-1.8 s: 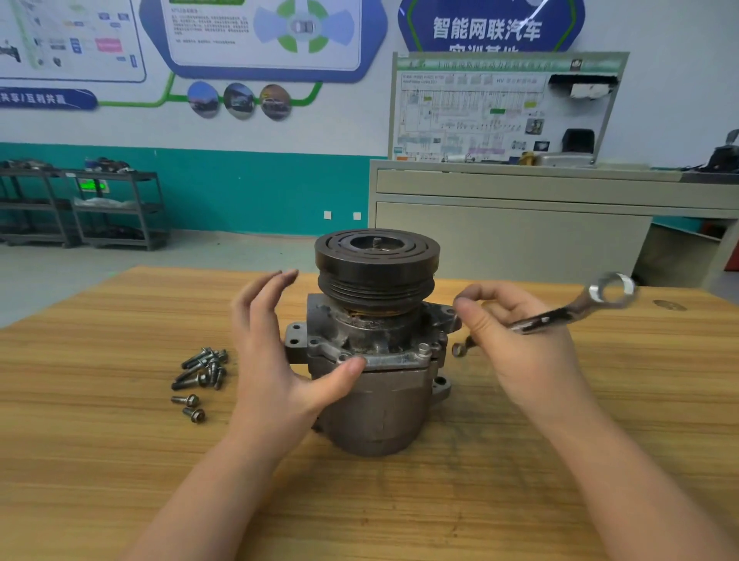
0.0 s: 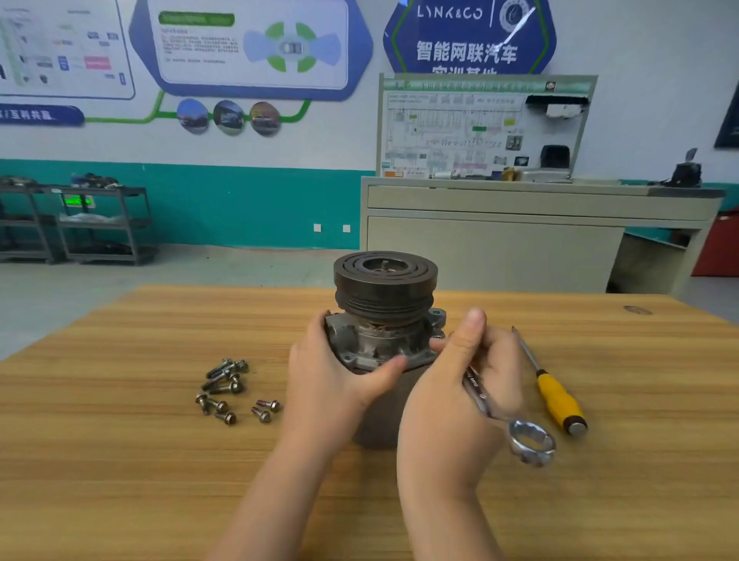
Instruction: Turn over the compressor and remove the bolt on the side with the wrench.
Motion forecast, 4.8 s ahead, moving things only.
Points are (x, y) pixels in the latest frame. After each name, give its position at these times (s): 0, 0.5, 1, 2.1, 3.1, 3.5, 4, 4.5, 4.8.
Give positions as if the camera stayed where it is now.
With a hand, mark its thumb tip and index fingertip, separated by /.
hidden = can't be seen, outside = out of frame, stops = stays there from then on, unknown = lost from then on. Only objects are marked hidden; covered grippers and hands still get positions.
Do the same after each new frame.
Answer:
silver ring wrench: hidden (559, 329) (528, 293) (508, 315) (447, 374) (481, 302) (559, 318) (465, 387) (529, 312)
left hand: (411, 366)/(360, 316) (401, 361)/(359, 324) (401, 364)/(369, 315) (409, 373)/(331, 309) (412, 376)/(328, 315) (423, 374)/(331, 313) (417, 370)/(330, 311) (401, 376)/(329, 311) (346, 345)/(323, 315)

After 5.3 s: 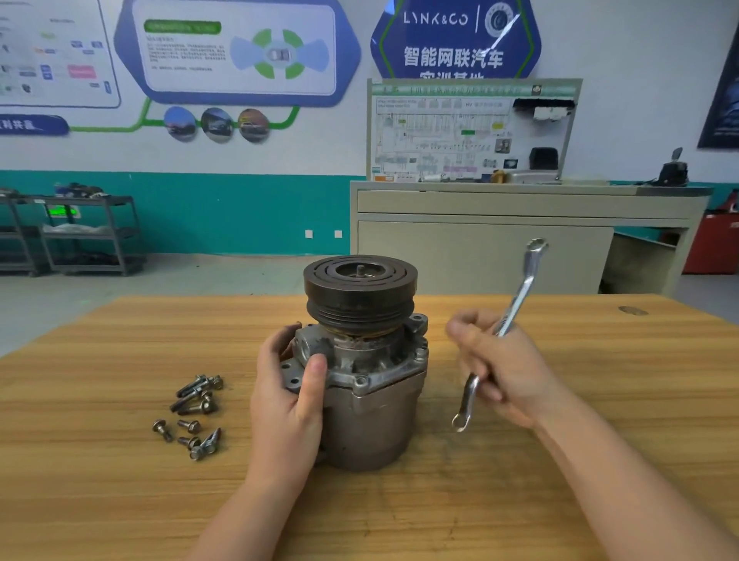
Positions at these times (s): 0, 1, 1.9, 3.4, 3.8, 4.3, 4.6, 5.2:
silver ring wrench: (500, 335) (477, 344) (479, 353) stops
left hand: (316, 357)/(294, 323) (296, 347)/(292, 321) stops
right hand: (442, 324)/(454, 330) (404, 362)/(411, 356) (416, 352)/(407, 356) (415, 354)/(413, 354) (412, 360)/(401, 361) (409, 356)/(412, 355) (405, 355)/(411, 357) (410, 349)/(411, 351)

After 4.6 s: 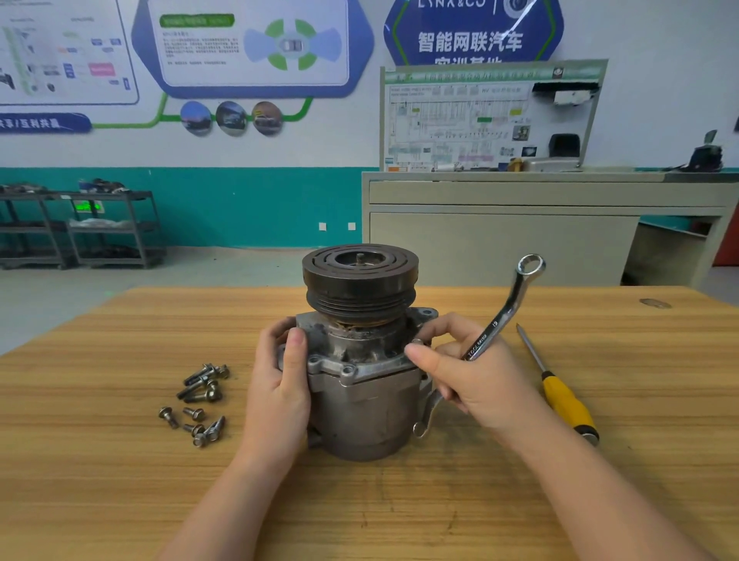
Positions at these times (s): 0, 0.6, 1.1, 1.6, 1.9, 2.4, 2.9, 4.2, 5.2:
right hand: (405, 347)/(411, 349) (409, 340)/(410, 343) (407, 342)/(411, 346) (409, 343)/(410, 340) (408, 342)/(412, 342) (418, 335)/(412, 334) (415, 337)/(409, 337) (414, 344)/(409, 331) (421, 337)/(432, 350)

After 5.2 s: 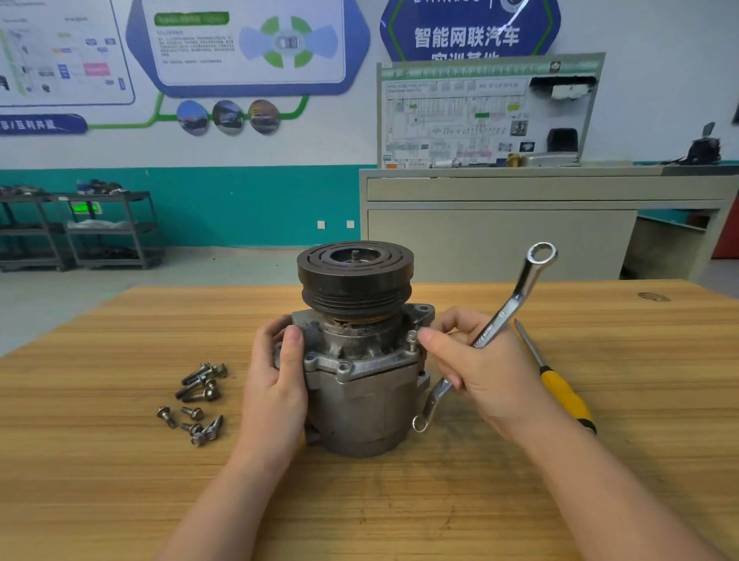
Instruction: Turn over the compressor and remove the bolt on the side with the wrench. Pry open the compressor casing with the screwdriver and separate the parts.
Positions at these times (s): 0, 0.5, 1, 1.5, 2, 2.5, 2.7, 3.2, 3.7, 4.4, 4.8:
silver ring wrench: (483, 339) (470, 343) (473, 340) (498, 329) (531, 316) (503, 379) (504, 385) (499, 380) stops
yellow-handled screwdriver: (551, 378) (551, 378) (551, 378) (551, 378) (551, 378) (551, 378) (551, 378) (542, 352) (533, 327) (518, 416) (540, 450)
short steel bolt: (412, 339) (410, 336) (410, 336) (421, 339) hidden hidden hidden hidden (185, 416) stops
left hand: (289, 332)/(302, 315) (289, 329)/(302, 315) (291, 330)/(302, 314) (393, 332)/(389, 336) (235, 383)/(224, 401) (231, 386)/(207, 401) (220, 380)/(194, 397) (265, 324)/(240, 324) (382, 380)/(320, 293) (344, 401)/(298, 315) (359, 409)/(296, 316)
right hand: (417, 333)/(428, 345) (404, 337)/(407, 340) (403, 342)/(411, 338) (410, 350)/(399, 334) (507, 267)/(489, 310) (486, 364)/(491, 372) (494, 371)/(501, 374) (517, 337)/(518, 342) (515, 328)/(523, 329) (585, 442)/(500, 380) (530, 451)/(476, 402)

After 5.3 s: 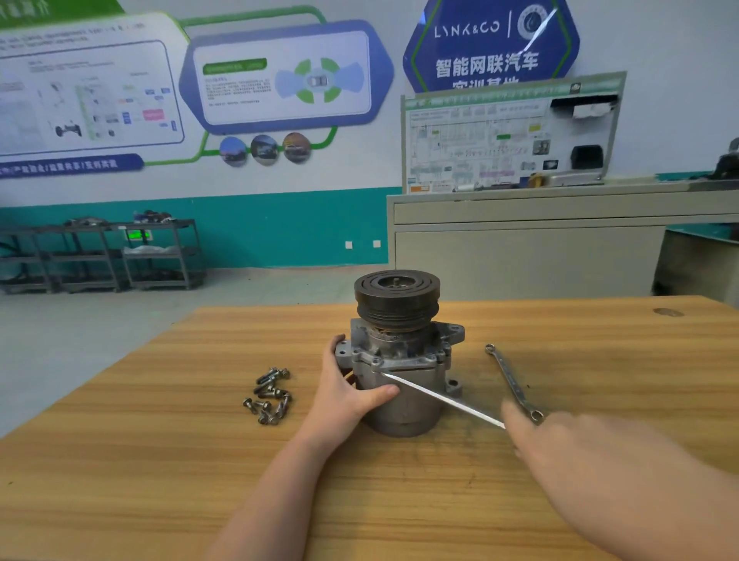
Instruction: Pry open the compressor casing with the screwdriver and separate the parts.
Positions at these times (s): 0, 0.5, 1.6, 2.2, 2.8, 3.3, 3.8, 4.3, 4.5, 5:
metal compressor with pulley: (398, 353) (397, 352) (400, 353) (402, 354) (403, 364) (403, 370) (409, 370) (417, 362) stops
yellow-handled screwdriver: (497, 423) (491, 442) (476, 445) (511, 426) (530, 444) (496, 429) (476, 442) (526, 449) (528, 434) (498, 403)
left hand: (397, 395)/(350, 333) (399, 391)/(347, 333) (401, 393)/(352, 336) (435, 390)/(351, 349) (429, 437)/(363, 410) (426, 422)/(379, 352) (429, 423)/(374, 353) (471, 404)/(369, 383) (476, 409)/(371, 414) (441, 440)/(402, 381)
right hand: (536, 439)/(483, 386) (518, 466)/(490, 417) (475, 463)/(499, 474) (514, 431)/(537, 431) (535, 450)/(562, 442) (494, 428)/(527, 440) (485, 467)/(504, 467) (554, 479)/(566, 465) (536, 448)/(574, 455) (505, 408)/(534, 421)

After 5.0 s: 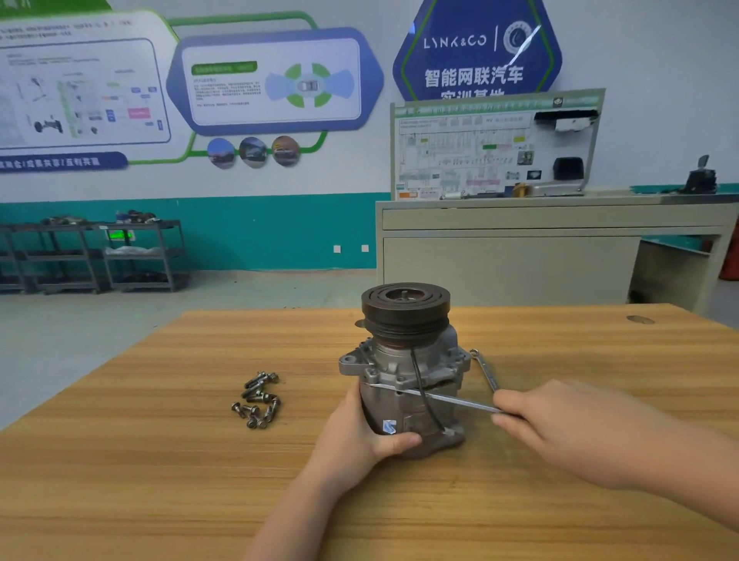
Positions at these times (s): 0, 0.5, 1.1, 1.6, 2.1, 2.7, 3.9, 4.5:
metal compressor with pulley: (408, 369) (410, 370) (416, 365) (414, 364) (416, 363) (415, 361) (471, 347) (472, 349)
yellow-handled screwdriver: (479, 406) (474, 424) (489, 430) (480, 424) (474, 431) (598, 359) (540, 372) hidden
left hand: (426, 442)/(389, 385) (424, 447)/(388, 391) (447, 414)/(364, 401) (450, 432)/(378, 365) (439, 422)/(370, 368) (430, 425)/(369, 360) (482, 376)/(452, 341) (484, 377)/(443, 326)
right hand: (486, 410)/(513, 423) (478, 438)/(507, 445) (484, 430)/(510, 447) (473, 420)/(503, 440) (469, 438)/(496, 452) (583, 368)/(609, 388) (467, 334)/(455, 304) (465, 344)/(474, 305)

